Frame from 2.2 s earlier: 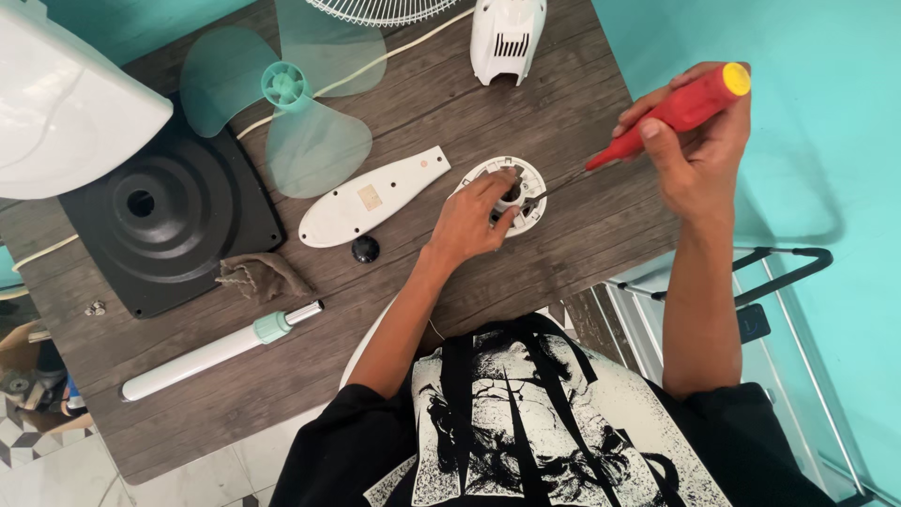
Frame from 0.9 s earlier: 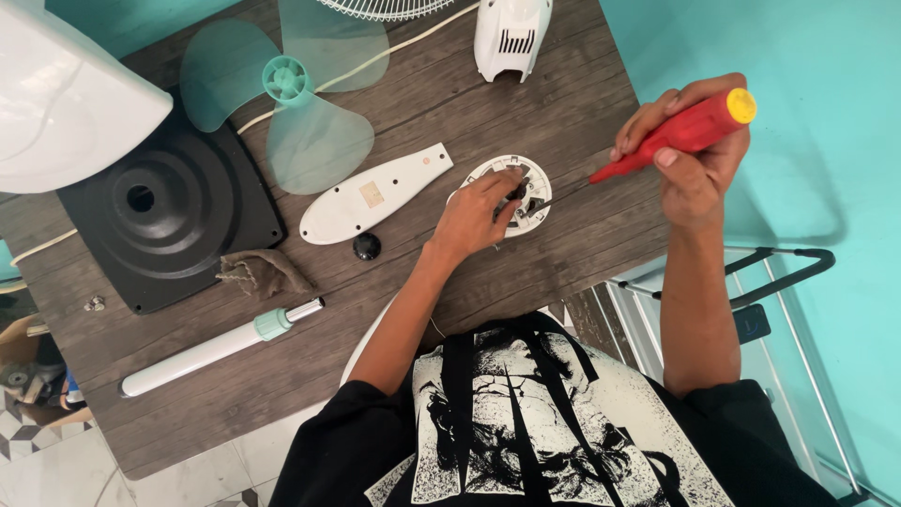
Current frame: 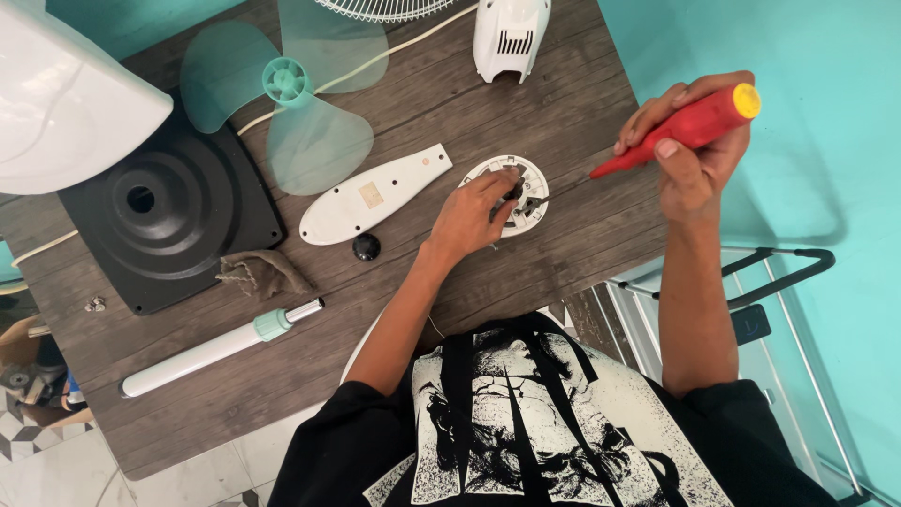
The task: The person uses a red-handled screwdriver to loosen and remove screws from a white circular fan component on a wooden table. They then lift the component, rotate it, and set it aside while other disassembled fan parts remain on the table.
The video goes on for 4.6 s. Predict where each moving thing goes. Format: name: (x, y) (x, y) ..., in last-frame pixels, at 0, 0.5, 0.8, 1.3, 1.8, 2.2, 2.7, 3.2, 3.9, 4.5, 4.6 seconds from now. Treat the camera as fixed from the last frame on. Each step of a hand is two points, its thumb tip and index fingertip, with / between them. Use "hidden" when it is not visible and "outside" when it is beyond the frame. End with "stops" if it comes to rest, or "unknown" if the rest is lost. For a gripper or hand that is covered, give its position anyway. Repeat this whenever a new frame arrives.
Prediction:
red screwdriver with yellow cap: (662, 139) (664, 139) (666, 138) (669, 138) (653, 152) (627, 160) (622, 151) (609, 139) (610, 136) (626, 136) (625, 126)
left hand: (512, 205)/(515, 179) (513, 205)/(517, 180) (514, 205)/(518, 182) (515, 206)/(519, 182) (515, 206)/(518, 185) (516, 206)/(521, 185) (520, 206)/(526, 186) (517, 208)/(525, 189) (524, 202)/(528, 187) (511, 179)/(508, 173) (505, 181)/(503, 172)
right hand: (664, 134)/(686, 108) (666, 134)/(690, 107) (668, 132)/(690, 106) (673, 129)/(694, 104) (650, 155)/(671, 121) (618, 174)/(627, 137) (564, 155)/(645, 108) (590, 147)/(645, 106) (621, 137)/(634, 96) (588, 116)/(667, 80) (583, 111)/(665, 61)

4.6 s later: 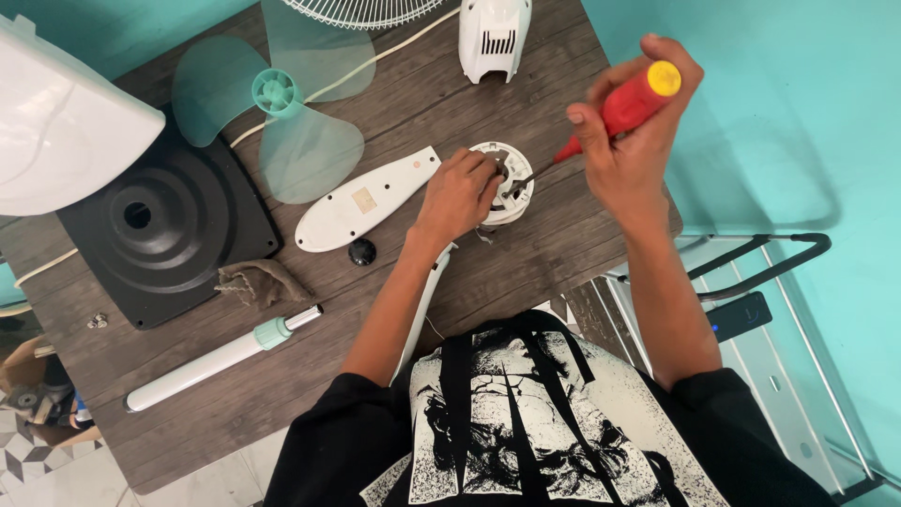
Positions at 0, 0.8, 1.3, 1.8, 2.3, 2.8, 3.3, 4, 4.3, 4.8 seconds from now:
red screwdriver with yellow cap: (610, 120) (572, 100) (581, 99) (586, 100) (564, 109) (560, 103) (549, 99) (541, 113) (553, 116) (555, 124)
right hand: (568, 106)/(645, 53) (531, 93)/(585, 30) (544, 84)/(605, 40) (556, 84)/(621, 47) (536, 103)/(593, 61) (538, 99)/(587, 43) (548, 95)/(563, 39) (529, 112)/(564, 60) (533, 116)/(564, 58) (514, 119)/(573, 77)

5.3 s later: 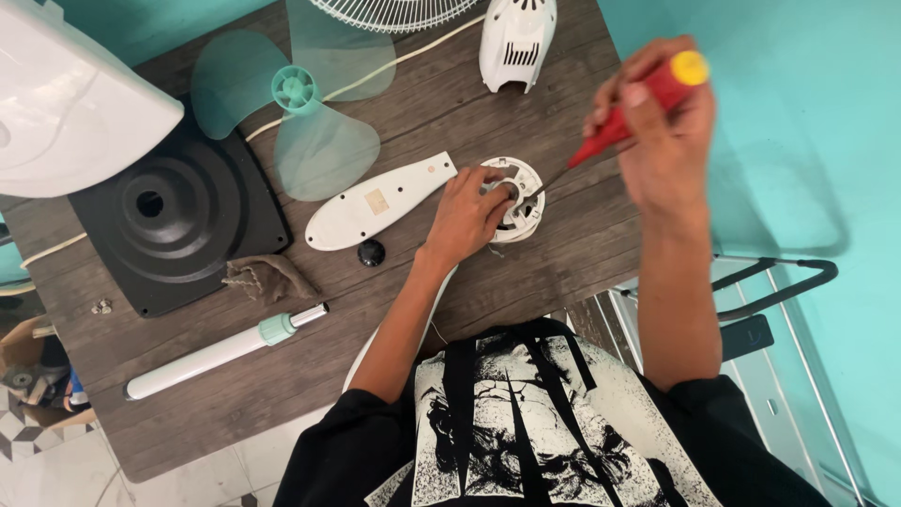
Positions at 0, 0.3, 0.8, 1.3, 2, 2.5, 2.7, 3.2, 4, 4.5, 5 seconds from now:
red screwdriver with yellow cap: (625, 120) (714, 123) (569, 177) (571, 192) (558, 188) (520, 199) (518, 197) (523, 196) (531, 191) (514, 194) (512, 193)
fan motor assembly with white circular plate: (505, 199) (510, 200) (513, 202) (513, 204) (496, 185) (488, 192) (486, 194) (489, 192) (496, 180) (486, 183) (484, 183)
left hand: (510, 205)/(510, 194) (515, 209)/(517, 199) (520, 212)/(522, 200) (521, 213)/(520, 202) (494, 175)/(483, 158) (476, 155)/(468, 147) (474, 151)/(467, 154) (481, 159)/(467, 147) (485, 152)/(474, 137) (476, 150)/(464, 139) (475, 151)/(463, 139)
right hand: (630, 85)/(636, 78) (684, 77)/(704, 66) (542, 182)/(543, 169) (545, 203)/(543, 179) (521, 206)/(533, 165) (493, 216)/(516, 154) (490, 215)/(515, 154) (488, 221)/(514, 173) (500, 208)/(527, 150) (489, 220)/(509, 163) (486, 219)/(506, 166)

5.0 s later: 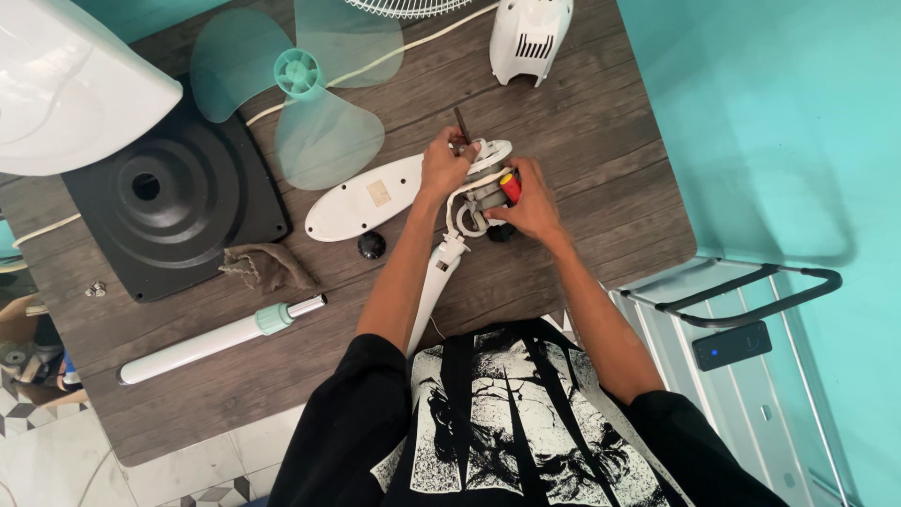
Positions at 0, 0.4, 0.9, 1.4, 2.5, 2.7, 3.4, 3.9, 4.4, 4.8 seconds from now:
red screwdriver with yellow cap: (512, 190) (513, 191) (513, 200) (527, 217) (543, 220) (545, 220) (557, 211) (556, 210) (569, 188) (550, 210)
fan motor assembly with white circular plate: (484, 179) (485, 179) (485, 170) (496, 174) (510, 183) (513, 184) (512, 183) (516, 183) (524, 165) (527, 169)
left hand: (476, 146)/(465, 133) (479, 147)/(465, 138) (477, 159)/(459, 140) (502, 180)/(483, 151) (511, 197)/(510, 175) (511, 200)/(511, 180) (517, 185)/(509, 178) (524, 172)/(511, 169) (538, 145)/(527, 140) (545, 150)/(535, 144)
right hand: (485, 215)/(507, 162) (485, 216)/(508, 165) (486, 217)/(510, 168) (500, 217)/(526, 180) (528, 222)/(539, 192) (530, 222)/(541, 192) (530, 201)/(540, 193) (529, 198)/(537, 198) (537, 179)/(569, 159) (530, 209)/(534, 175)

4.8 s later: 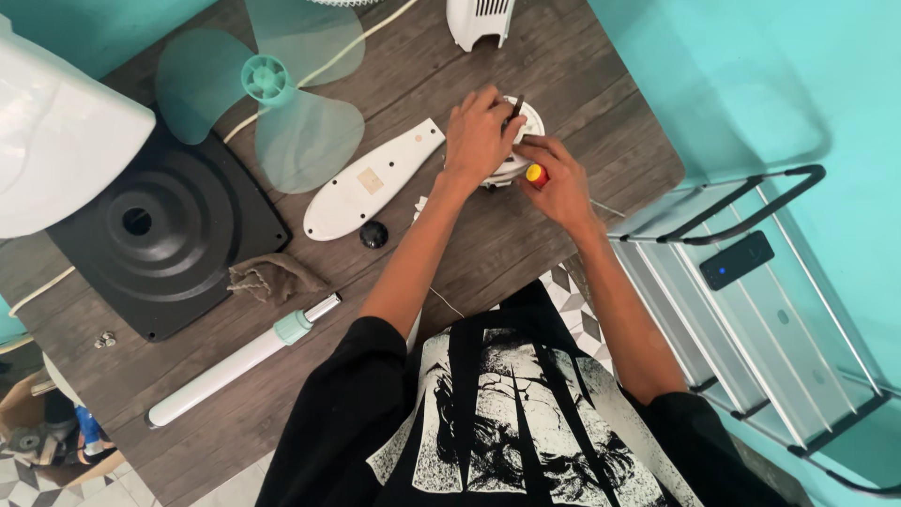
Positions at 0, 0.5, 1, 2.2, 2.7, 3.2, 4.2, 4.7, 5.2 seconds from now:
red screwdriver with yellow cap: (539, 179) (559, 190) (555, 194) (668, 175) (704, 154) (690, 163) (658, 148) (669, 155) (669, 172)
fan motor assembly with white circular plate: (508, 142) (524, 153) stops
left hand: (523, 120)/(511, 116) (550, 140)/(539, 134) (543, 136)/(533, 127) (534, 168)/(530, 134) (532, 171)/(530, 142) stops
right hand: (519, 182)/(516, 147) (538, 192)/(543, 169) (535, 194)/(537, 170) (686, 124)/(687, 137) (767, 138)/(772, 131) (752, 152)/(760, 140) (665, 119)/(710, 100) (718, 148)/(708, 133) (719, 176)/(708, 154)

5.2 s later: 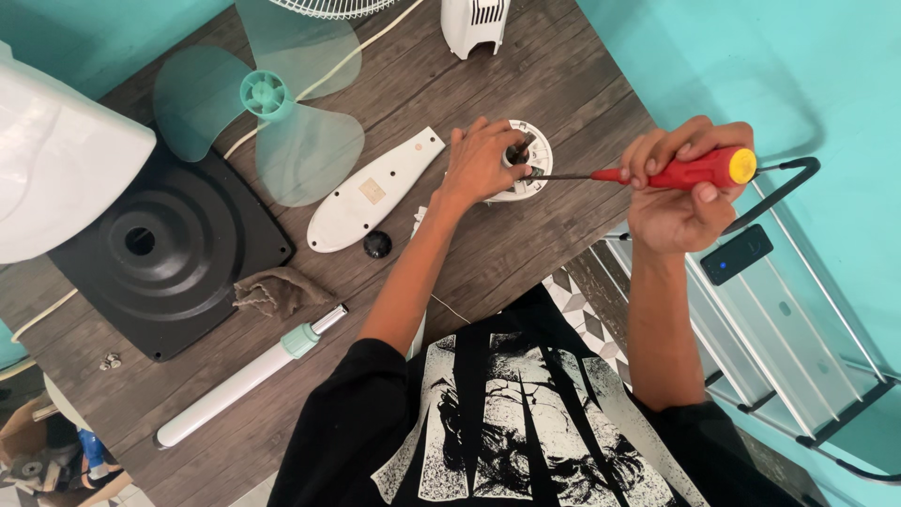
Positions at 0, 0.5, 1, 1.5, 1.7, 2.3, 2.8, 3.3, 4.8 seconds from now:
red screwdriver with yellow cap: (657, 173) (654, 182) (655, 181) (664, 172) (671, 173) (677, 166) (652, 156) (602, 137) (577, 138)
right hand: (706, 176)/(695, 154) (703, 200)/(677, 173) (711, 192)/(684, 169) (722, 168)/(707, 150) (732, 164)/(721, 149) (744, 145)/(733, 134) (683, 120)/(704, 128) (606, 134)/(638, 101) (605, 148)/(595, 77)

